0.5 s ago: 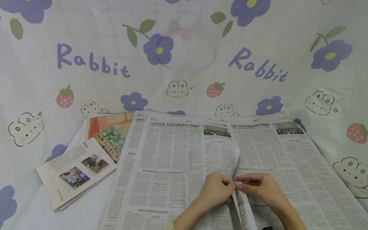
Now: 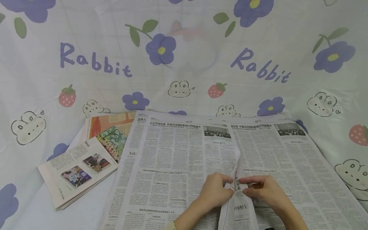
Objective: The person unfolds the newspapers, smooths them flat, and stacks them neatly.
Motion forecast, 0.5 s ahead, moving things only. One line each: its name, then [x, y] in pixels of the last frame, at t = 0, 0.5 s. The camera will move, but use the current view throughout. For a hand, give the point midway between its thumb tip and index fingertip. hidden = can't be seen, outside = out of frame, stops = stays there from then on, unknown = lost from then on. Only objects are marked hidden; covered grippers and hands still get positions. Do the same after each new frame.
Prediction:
left hand: [231, 180] [231, 169]

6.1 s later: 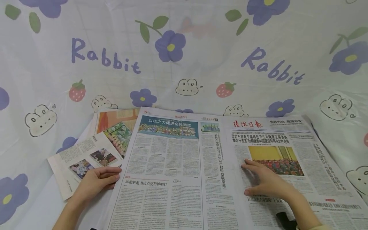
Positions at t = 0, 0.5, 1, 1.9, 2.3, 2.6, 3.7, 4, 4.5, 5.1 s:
smaller newspaper with colour photos: [95, 158] [95, 158] [94, 159] [103, 158] [105, 160] [106, 161] [96, 138] [95, 138] [99, 138] [157, 150]
left hand: [130, 167] [99, 162] [76, 167] [90, 163] [99, 163] [111, 169] [97, 158] [98, 158] [103, 157] [154, 164]

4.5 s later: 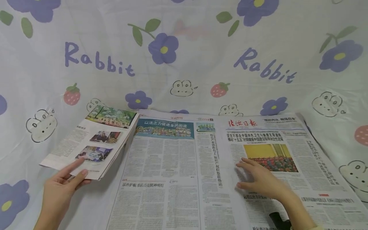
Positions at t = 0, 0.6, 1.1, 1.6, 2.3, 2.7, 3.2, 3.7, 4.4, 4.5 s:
smaller newspaper with colour photos: [95, 141] [152, 151] [177, 164] stops
left hand: [99, 159] [150, 165] [179, 179] [202, 190] [204, 183] [203, 185] [200, 187] [196, 178] [202, 190] [202, 190]
right hand: [234, 169] [217, 172] [213, 176] [212, 179] [209, 183] [207, 183] [208, 181] [209, 182] [207, 184] [207, 184]

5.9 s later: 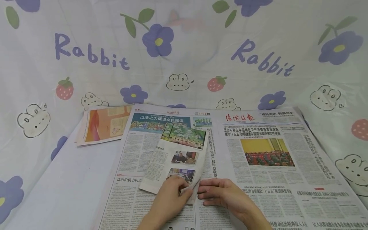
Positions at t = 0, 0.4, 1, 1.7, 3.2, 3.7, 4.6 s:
smaller newspaper with colour photos: [174, 160] [183, 159] [185, 161] [190, 165] [200, 167] stops
left hand: [193, 181] [176, 165] [178, 166] [186, 170] [190, 171] [179, 163] [158, 168]
right hand: [203, 179] [205, 182] [212, 179] [209, 171] [217, 172] [222, 168] [243, 167]

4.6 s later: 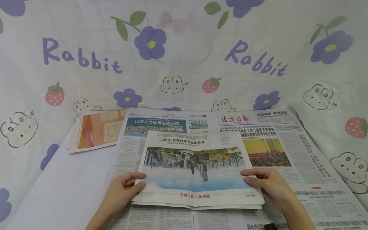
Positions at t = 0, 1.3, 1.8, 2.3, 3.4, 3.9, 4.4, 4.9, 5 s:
left hand: [153, 173] [148, 173] [150, 179] [151, 182] [148, 172] stops

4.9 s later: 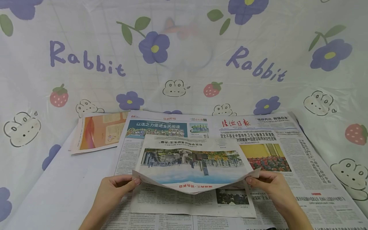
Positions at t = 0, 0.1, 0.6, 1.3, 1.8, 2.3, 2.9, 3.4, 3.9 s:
smaller newspaper with colour photos: [193, 172] [193, 172] [193, 173] [193, 173] [194, 173] [194, 179] [188, 165] [189, 162] [185, 165]
left hand: [147, 172] [147, 172] [147, 172] [147, 171] [147, 171] [136, 160] [141, 142] [144, 152] [145, 152]
right hand: [244, 173] [244, 173] [243, 172] [244, 172] [245, 171] [256, 159] [246, 123] [231, 150] [234, 161]

